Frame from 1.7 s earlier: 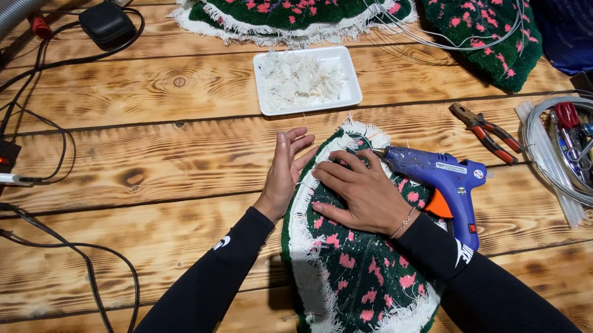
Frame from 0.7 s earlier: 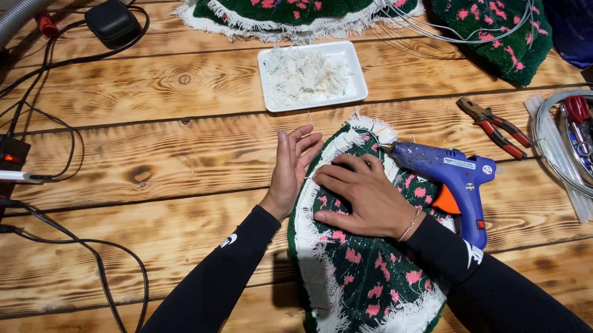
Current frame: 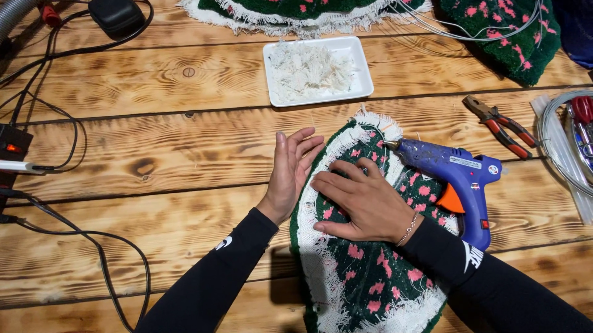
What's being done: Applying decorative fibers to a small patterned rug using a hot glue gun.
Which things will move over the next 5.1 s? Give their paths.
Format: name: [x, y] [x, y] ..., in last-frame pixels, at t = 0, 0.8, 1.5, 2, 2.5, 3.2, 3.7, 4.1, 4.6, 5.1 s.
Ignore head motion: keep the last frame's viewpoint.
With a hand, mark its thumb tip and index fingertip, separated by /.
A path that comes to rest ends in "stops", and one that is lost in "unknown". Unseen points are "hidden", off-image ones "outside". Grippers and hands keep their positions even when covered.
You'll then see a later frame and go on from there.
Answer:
left hand: [277, 134]/[313, 130] [270, 157]/[304, 152] [267, 154]/[303, 146] [264, 154]/[302, 145] [305, 202]/[306, 190] [319, 223]/[309, 194] [325, 224]/[314, 188] [328, 218]/[315, 186] [328, 215]/[317, 181] [336, 211]/[322, 176]
right hand: [316, 229]/[314, 183] [315, 238]/[312, 192] [310, 239]/[307, 196] [310, 242]/[306, 200] [323, 221]/[319, 189] [339, 217]/[318, 188] [339, 206]/[324, 182] [339, 202]/[326, 176] [341, 197]/[327, 171] [347, 189]/[333, 164]

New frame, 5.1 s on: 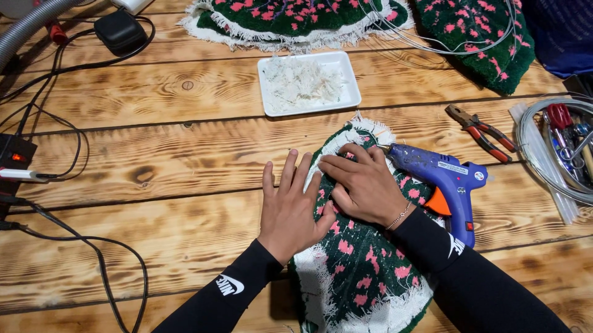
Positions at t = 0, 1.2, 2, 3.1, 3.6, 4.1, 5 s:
left hand: [329, 206]/[315, 173] [336, 190]/[323, 156] [338, 188]/[326, 151] [343, 179]/[333, 149] [343, 176]/[333, 147] [344, 177]/[337, 146] [350, 174]/[341, 140]
right hand: [338, 185]/[326, 162] [343, 172]/[334, 149] [343, 172]/[334, 148] [354, 160]/[344, 140] [357, 159]/[345, 144] [360, 162]/[346, 145] [363, 164]/[349, 144]

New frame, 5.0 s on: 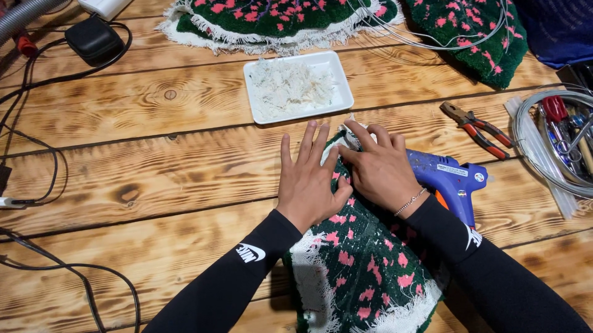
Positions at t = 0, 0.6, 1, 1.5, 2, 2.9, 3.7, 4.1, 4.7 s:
left hand: [343, 182]/[333, 147] [348, 177]/[339, 143] [354, 176]/[344, 145] [355, 175]/[347, 148] [353, 167]/[350, 143] [332, 137]/[330, 118] [313, 112]/[337, 111] stops
right hand: [356, 170]/[341, 150] [365, 162]/[348, 145] [366, 155]/[351, 144] [379, 140]/[367, 126] [462, 161]/[469, 164] [347, 147]/[347, 125] [354, 164]/[346, 149] [352, 173]/[340, 148] [352, 169]/[349, 151]

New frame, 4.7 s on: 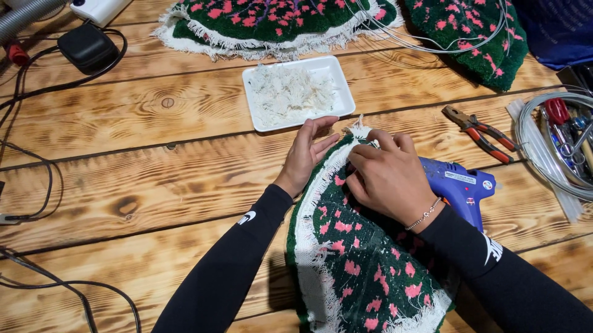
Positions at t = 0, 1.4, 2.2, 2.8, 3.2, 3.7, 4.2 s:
green and pink leaf-shaped rug with white fringe: [369, 244] [366, 248] [365, 250] [366, 251] [363, 251] [364, 257] [358, 259]
left hand: [306, 120]/[333, 119] [306, 126]/[328, 122] [309, 128]/[328, 124] [314, 130]/[329, 124] [301, 126]/[328, 123] [310, 160]/[308, 139] [305, 176]/[302, 151]
right hand: [351, 180]/[349, 161] [340, 191]/[337, 159] [337, 200]/[339, 174] [339, 182]/[346, 160] [328, 195]/[332, 166] [326, 203]/[327, 172] [317, 207]/[319, 180]

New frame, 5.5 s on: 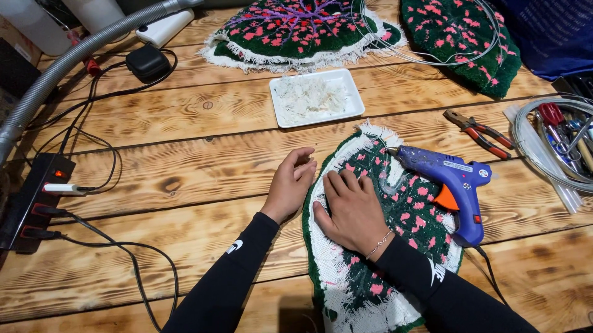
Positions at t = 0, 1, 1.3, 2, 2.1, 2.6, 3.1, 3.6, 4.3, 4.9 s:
blue hot glue gun: [453, 177] [449, 176] [456, 170] [462, 163] [462, 159] [442, 156] [434, 154] [432, 152] [436, 152] [440, 152]
green and pink leaf-shaped rug with white fringe: [379, 233] [381, 221] [386, 214] [380, 223] [381, 226] [387, 240] stops
left hand: [314, 168]/[314, 152] [361, 149]/[358, 142] [363, 138]/[359, 130] [358, 149]/[360, 134] [354, 151]/[354, 138] [336, 153]/[333, 146] [355, 143]/[358, 136] [357, 142]/[362, 132] [361, 144]/[365, 133] [363, 145]/[368, 132]
right hand: [316, 205]/[327, 181] [452, 190]/[475, 187] [465, 187]/[471, 184] [472, 178]/[451, 170] [469, 174]/[448, 167] [447, 169]/[431, 169] [437, 163]/[427, 164] [434, 159]/[426, 162] [437, 159]/[431, 164] [439, 163]/[436, 168]

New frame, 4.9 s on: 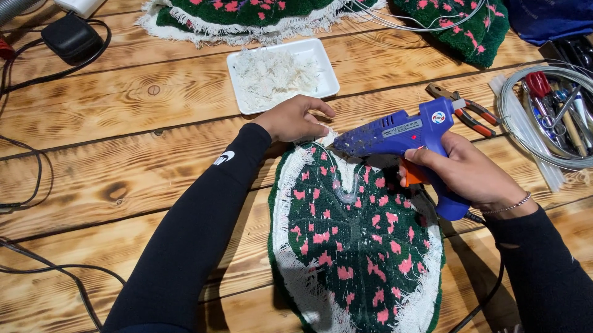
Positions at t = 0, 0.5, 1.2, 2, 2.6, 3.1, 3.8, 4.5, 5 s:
blue hot glue gun: [410, 142] [411, 141] [408, 142] [396, 144] [396, 147] [398, 146] [415, 172] [417, 180] [418, 181]
left hand: [328, 132]/[333, 116] [328, 131]/[333, 116] [326, 131]/[330, 113] [325, 132]/[329, 113] [324, 132]/[329, 113] [325, 131]/[330, 115] [323, 142]/[331, 119] [312, 167]/[334, 133] [303, 162]/[333, 124]
right hand: [410, 154]/[406, 159] [413, 155]/[411, 158] [410, 156]/[412, 157] [393, 165]/[403, 162] [390, 167]/[403, 166] [391, 167]/[405, 163] [422, 183]/[402, 183] [425, 191]/[400, 195] [427, 191]/[401, 192]

